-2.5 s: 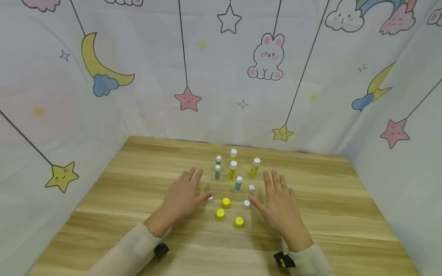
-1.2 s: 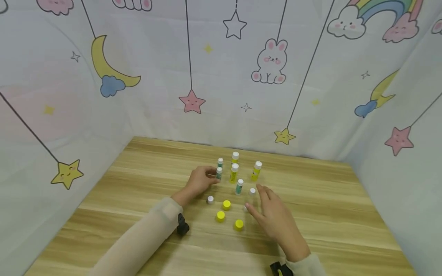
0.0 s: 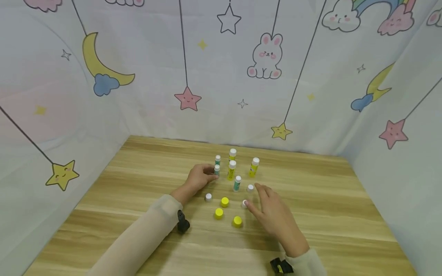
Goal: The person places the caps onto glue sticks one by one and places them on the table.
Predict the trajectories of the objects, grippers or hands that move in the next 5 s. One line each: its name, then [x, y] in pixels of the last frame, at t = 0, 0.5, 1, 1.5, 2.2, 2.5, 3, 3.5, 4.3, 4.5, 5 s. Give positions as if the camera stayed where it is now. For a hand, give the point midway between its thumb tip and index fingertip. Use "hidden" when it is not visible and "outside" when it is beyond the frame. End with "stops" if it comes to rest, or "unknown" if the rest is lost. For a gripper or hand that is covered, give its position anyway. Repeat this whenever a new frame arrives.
teal glue stick: [217, 171] [216, 171] [214, 171] [212, 180] [208, 182] [208, 182] [209, 180] [209, 180] [213, 182] [215, 183] [217, 182]
small white cap: [244, 203] [244, 203] [244, 203] [244, 203] [246, 200] [248, 199] [249, 197] [249, 192] [248, 188] stops
left hand: [215, 172] [214, 172] [212, 172] [210, 181] [207, 184] [207, 184] [205, 184] [204, 182] [208, 183] [209, 183] [211, 182]
right hand: [245, 190] [245, 192] [243, 196] [240, 197] [241, 199] [242, 199] [243, 196] [243, 192] [242, 186] stops

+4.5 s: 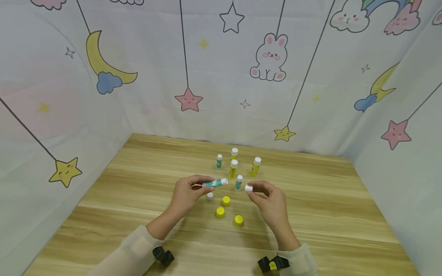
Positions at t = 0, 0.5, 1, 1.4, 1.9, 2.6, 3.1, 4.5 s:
teal glue stick: [215, 183] [218, 182] [219, 182] [220, 183] [222, 184] [223, 185] [224, 186] [226, 187]
left hand: [210, 183] [212, 182] [214, 182] [215, 182] [217, 184] [218, 184] [219, 184] [222, 185]

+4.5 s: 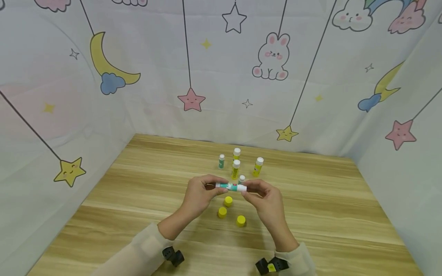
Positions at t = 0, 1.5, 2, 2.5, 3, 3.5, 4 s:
teal glue stick: [229, 186] [229, 190] [230, 191] [231, 190] [234, 189] [241, 188] [274, 183]
small white cap: [242, 188] [242, 191] [243, 192] [244, 189] [246, 186] [253, 183] [283, 177]
right hand: [238, 187] [238, 189] [238, 189] [240, 187] [241, 184] [248, 181] [275, 175]

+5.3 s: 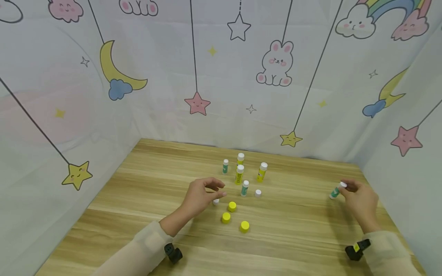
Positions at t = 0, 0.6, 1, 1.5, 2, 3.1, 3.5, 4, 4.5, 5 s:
left hand: [222, 189] [220, 189] [219, 188] [219, 185] [221, 180] [215, 167] [218, 167] [221, 166] stops
right hand: [334, 183] [337, 181] [337, 181] [338, 181] [331, 187] [275, 198] [267, 201] stops

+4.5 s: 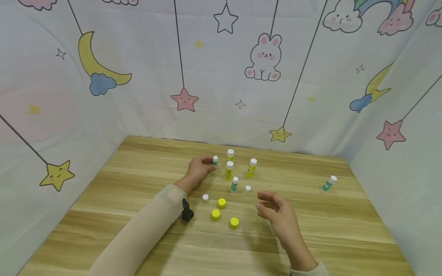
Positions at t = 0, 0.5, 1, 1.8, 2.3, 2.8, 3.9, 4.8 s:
teal glue stick: [215, 163] [215, 162] [215, 162] [214, 165] [211, 169] [208, 174] [204, 180] [205, 179]
left hand: [212, 162] [213, 164] [212, 163] [212, 167] [209, 170] [206, 177] [202, 182] [203, 183]
right hand: [252, 198] [252, 198] [253, 198] [252, 194] [256, 187] [255, 184] [255, 182] [247, 183]

